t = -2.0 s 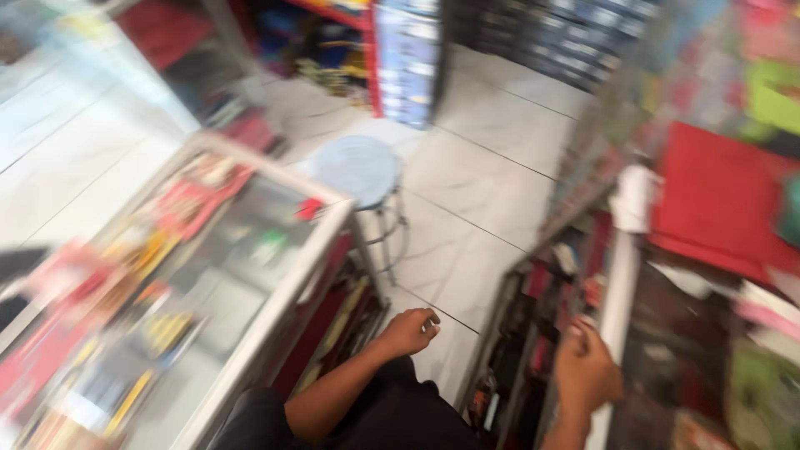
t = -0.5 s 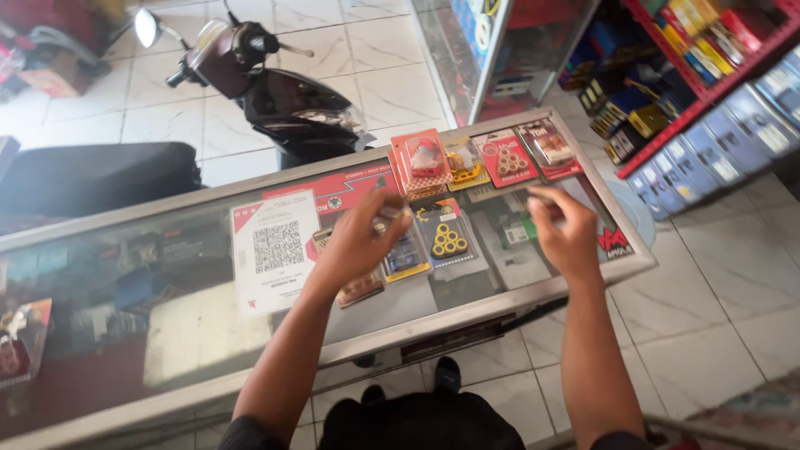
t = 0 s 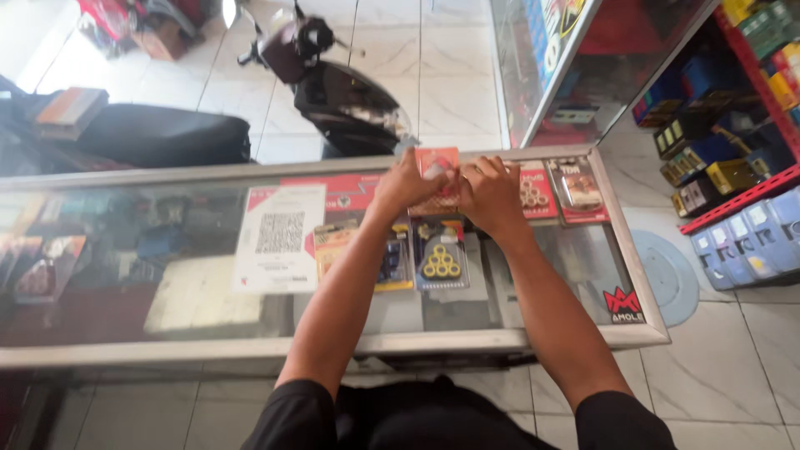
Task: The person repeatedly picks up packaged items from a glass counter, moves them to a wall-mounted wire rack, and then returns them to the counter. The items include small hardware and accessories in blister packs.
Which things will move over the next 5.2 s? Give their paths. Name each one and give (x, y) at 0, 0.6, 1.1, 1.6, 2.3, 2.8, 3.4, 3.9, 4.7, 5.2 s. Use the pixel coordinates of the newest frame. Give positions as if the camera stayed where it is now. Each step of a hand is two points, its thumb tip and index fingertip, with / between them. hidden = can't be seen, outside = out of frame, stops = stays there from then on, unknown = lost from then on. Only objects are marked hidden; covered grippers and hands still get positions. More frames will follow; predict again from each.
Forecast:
orange blister pack with red part: (438, 172) (462, 160) (531, 308) (592, 438) outside outside hidden hidden hidden hidden
left hand: (450, 177)/(407, 147) (460, 186)/(436, 132) (517, 342)/(508, 275) outside/(624, 438) outside outside unknown
right hand: (460, 182)/(459, 173) (495, 158)/(502, 129) (561, 316)/(580, 281) outside outside outside unknown

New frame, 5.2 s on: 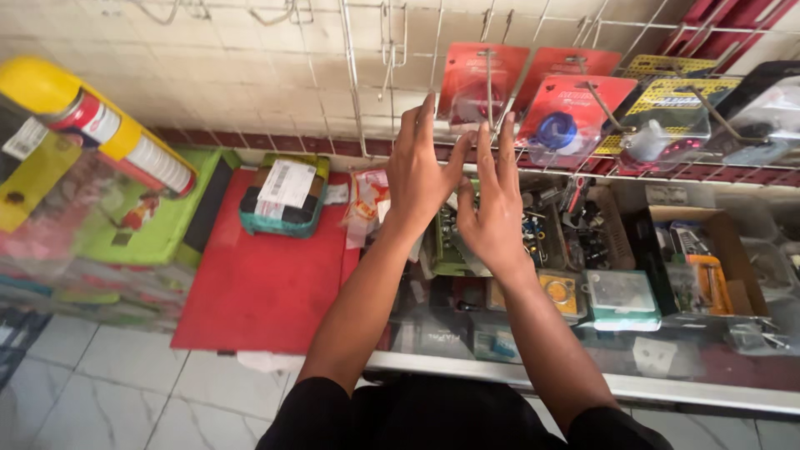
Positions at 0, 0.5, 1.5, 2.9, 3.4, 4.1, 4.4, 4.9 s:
left hand: (468, 136)/(432, 91) (410, 319)/(397, 307) outside unknown
right hand: (471, 182)/(486, 121) (434, 382)/(423, 375) (524, 375)/(515, 372) unknown

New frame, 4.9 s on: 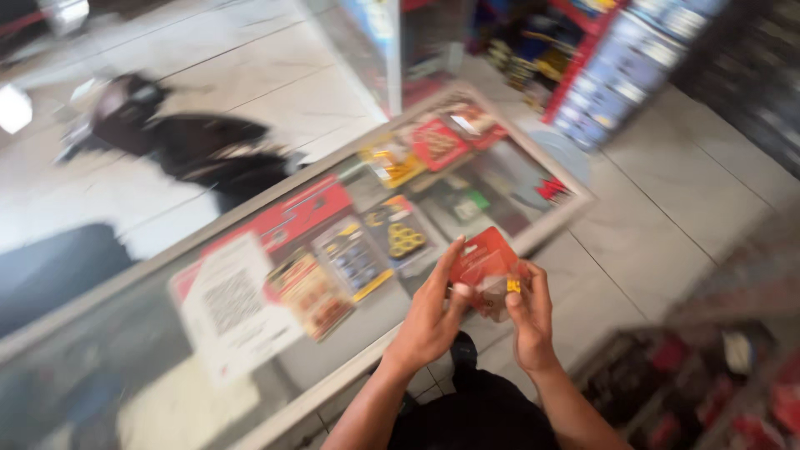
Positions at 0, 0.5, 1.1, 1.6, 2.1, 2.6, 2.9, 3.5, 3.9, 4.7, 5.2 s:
orange blister pack with yellow part: (490, 271) (613, 313) outside outside outside outside outside outside outside outside outside
left hand: (468, 284)/(455, 233) (619, 275)/(613, 286) outside outside outside outside outside outside outside outside outside
right hand: (517, 293)/(514, 262) (682, 322)/(645, 312) outside outside outside outside outside unknown

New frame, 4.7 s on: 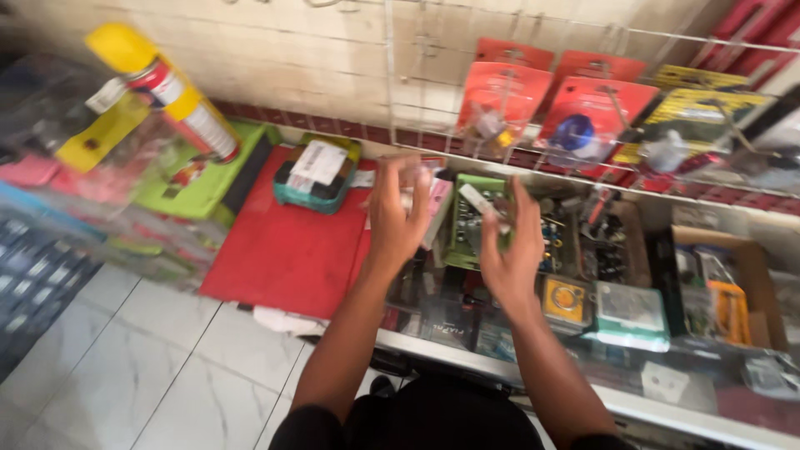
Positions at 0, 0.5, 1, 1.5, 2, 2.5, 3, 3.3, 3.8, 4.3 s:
left hand: (424, 175)/(415, 161) (383, 373)/(380, 373) outside outside outside unknown
right hand: (489, 214)/(515, 180) (443, 363)/(435, 353) (495, 405)/(491, 400) outside outside outside unknown

